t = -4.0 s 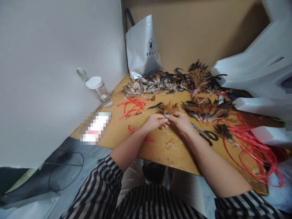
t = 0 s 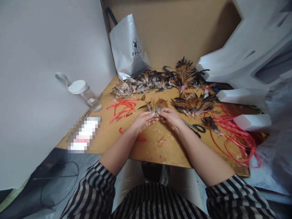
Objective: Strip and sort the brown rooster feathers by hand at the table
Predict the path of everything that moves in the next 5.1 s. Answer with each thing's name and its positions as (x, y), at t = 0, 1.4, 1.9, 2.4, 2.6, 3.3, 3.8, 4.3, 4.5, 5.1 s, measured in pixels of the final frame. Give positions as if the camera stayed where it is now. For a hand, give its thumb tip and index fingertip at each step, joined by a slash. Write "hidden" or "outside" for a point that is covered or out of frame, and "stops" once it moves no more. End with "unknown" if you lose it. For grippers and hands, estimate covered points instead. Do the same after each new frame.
left hand: (155, 115)/(156, 114) (155, 115)/(156, 116) (157, 115)/(157, 117) (158, 116)/(157, 119) (157, 116)/(157, 119) (158, 117)/(157, 119) (157, 116)/(157, 118) (157, 117)/(157, 119) stops

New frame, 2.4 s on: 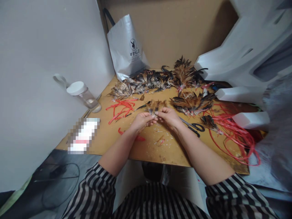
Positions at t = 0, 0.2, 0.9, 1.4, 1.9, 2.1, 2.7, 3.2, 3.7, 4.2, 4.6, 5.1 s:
small bunch of brown rooster feathers: (153, 108) (153, 108) (153, 108) (152, 108) (152, 108) (151, 108) (152, 108) (153, 107) (148, 104) (145, 103) (141, 102) (142, 102)
left hand: (156, 116)/(156, 118) (156, 116)/(155, 118) (157, 117)/(156, 119) (156, 116)/(155, 118) (156, 117)/(155, 118) (156, 117)/(155, 118) (156, 117)/(156, 120) (157, 118)/(157, 120) (152, 113)/(154, 113) (149, 111)/(151, 110) (145, 109)/(146, 108) (146, 109)/(147, 109)
right hand: (154, 112)/(159, 115) (154, 112)/(159, 116) (154, 113)/(159, 116) (154, 113)/(157, 115) (153, 113)/(157, 115) (153, 113)/(156, 115) (154, 112)/(156, 114) (152, 113)/(159, 118) (151, 117)/(151, 111) (155, 114)/(154, 109) (159, 116)/(160, 116) (158, 116)/(159, 118)

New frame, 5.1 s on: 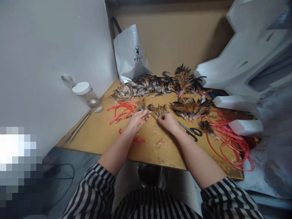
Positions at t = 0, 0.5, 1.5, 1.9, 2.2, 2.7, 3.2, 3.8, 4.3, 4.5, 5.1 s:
small bunch of brown rooster feathers: (144, 105) (149, 108) (151, 108) (148, 107) (144, 105) (144, 105) (145, 106) (151, 110) stops
left hand: (147, 112)/(148, 111) (152, 115)/(153, 115) (154, 116)/(154, 118) (152, 114)/(152, 115) (148, 112)/(148, 112) (148, 112)/(148, 111) (149, 113)/(150, 113) (152, 117)/(154, 116) stops
right hand: (159, 119)/(159, 121) (155, 114)/(155, 115) (155, 113)/(156, 115) (159, 111)/(158, 112) (162, 115)/(162, 116) (153, 118)/(155, 118) (157, 113)/(158, 114) stops

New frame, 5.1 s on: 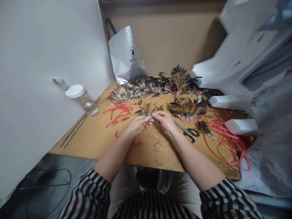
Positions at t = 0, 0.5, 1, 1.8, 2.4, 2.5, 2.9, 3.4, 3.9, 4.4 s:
right hand: (153, 114)/(153, 116) (151, 115)/(152, 117) (162, 117)/(162, 118) (161, 116)/(161, 118) (150, 118)/(151, 119) (150, 118)/(151, 119) (150, 116)/(153, 117) (151, 116)/(154, 118) (151, 117)/(152, 119) (149, 120)/(148, 115)

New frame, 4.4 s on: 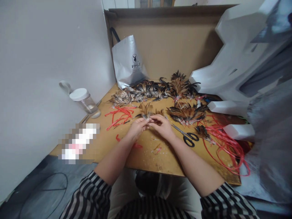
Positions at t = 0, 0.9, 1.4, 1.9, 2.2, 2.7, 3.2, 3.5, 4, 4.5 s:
right hand: (150, 123)/(150, 119) (157, 120)/(156, 117) (159, 120)/(162, 121) (163, 122)/(163, 124) (161, 119)/(162, 122) (153, 119)/(154, 121) (153, 119)/(153, 121) (153, 121)/(153, 122) (153, 120)/(154, 121) (152, 123)/(154, 122)

